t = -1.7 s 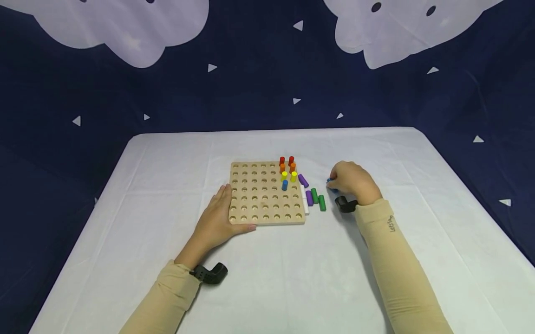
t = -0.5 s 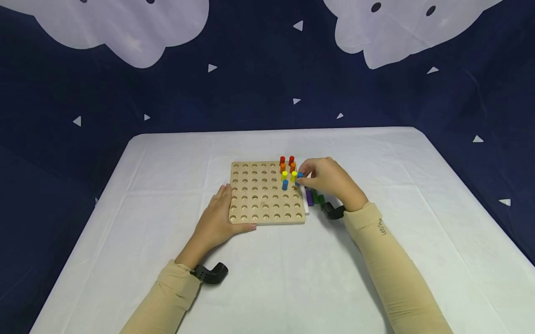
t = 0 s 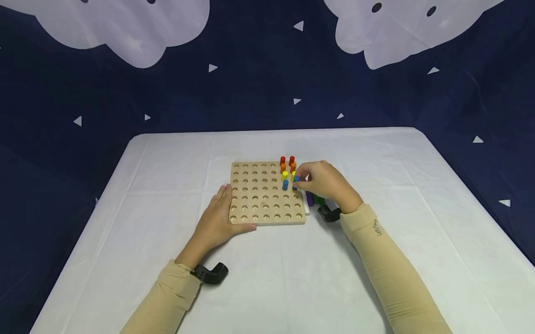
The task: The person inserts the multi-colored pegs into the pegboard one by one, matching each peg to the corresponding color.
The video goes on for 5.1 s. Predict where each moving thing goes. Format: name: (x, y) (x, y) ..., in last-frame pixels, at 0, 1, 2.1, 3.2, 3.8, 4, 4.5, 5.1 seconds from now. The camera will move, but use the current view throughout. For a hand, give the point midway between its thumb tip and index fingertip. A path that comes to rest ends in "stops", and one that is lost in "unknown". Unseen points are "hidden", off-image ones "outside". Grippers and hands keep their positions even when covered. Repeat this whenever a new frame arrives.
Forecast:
purple peg: (304, 181) (304, 181) (318, 178) (306, 169) (289, 188) (288, 192) stops
right hand: (296, 184) (305, 176) (318, 179) (306, 173) (291, 191) (289, 195) stops

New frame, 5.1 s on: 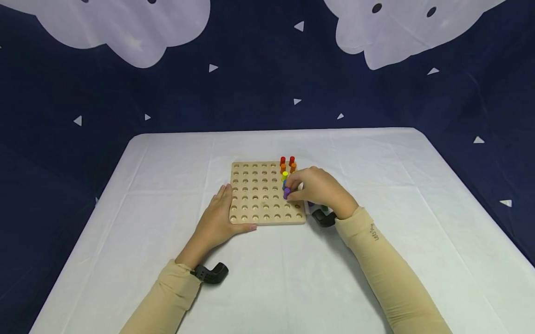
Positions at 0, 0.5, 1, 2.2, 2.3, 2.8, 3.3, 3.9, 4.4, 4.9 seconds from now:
purple peg: (310, 201) (310, 201) (310, 198) (312, 190) (313, 188) (308, 184) (300, 188) (298, 192) stops
right hand: (288, 196) (305, 192) (310, 200) (312, 192) (312, 190) (309, 187) (299, 192) (297, 196) (297, 199) (303, 184)

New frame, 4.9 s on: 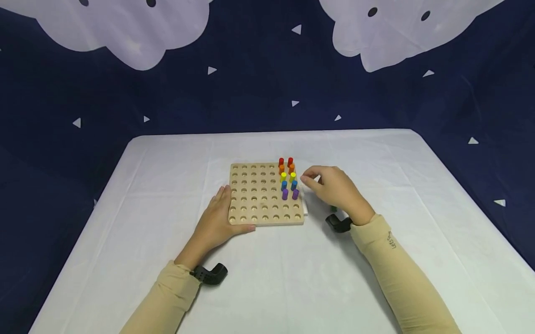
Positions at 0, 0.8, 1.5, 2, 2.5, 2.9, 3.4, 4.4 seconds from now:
white peg: (303, 195) (304, 194) (307, 191) (311, 182) (304, 182) (297, 186) (288, 196) (287, 203)
right hand: (301, 184) (308, 192) (308, 191) (310, 184) (304, 185) (296, 189) (287, 200) (285, 207)

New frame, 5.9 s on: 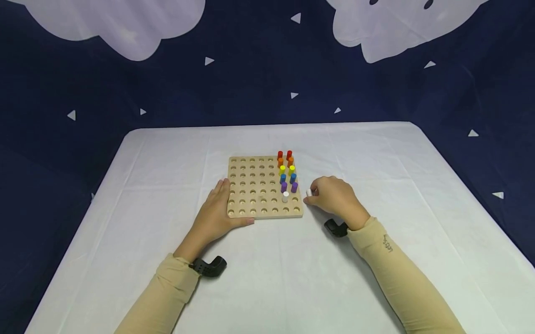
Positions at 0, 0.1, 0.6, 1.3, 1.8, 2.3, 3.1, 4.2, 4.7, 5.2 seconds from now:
white peg: (308, 198) (308, 198) (312, 179) (303, 185) (297, 193) stops
green peg: hidden hidden hidden (319, 186) (319, 186) (319, 186) (319, 186) (316, 175) (312, 178) (293, 196)
right hand: (308, 198) (309, 197) (314, 182) (304, 187) (297, 196) (297, 199) (310, 178) (316, 179) (310, 181) (293, 201)

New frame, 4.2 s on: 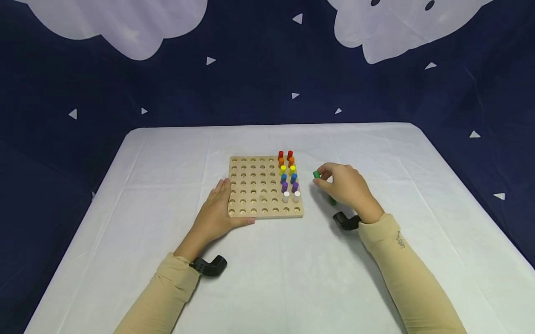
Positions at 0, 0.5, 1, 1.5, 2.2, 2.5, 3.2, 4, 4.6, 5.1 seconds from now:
green peg: (317, 175) (313, 178) (294, 196) (288, 204) stops
green peg: (333, 201) (333, 201) (333, 201) (333, 201) (333, 201) (333, 201) (332, 193) (316, 184) (302, 198) (299, 205)
right hand: (317, 179) (311, 181) (294, 201) (288, 210) (288, 207) (310, 186) (333, 198) (317, 186) (303, 202) (300, 209)

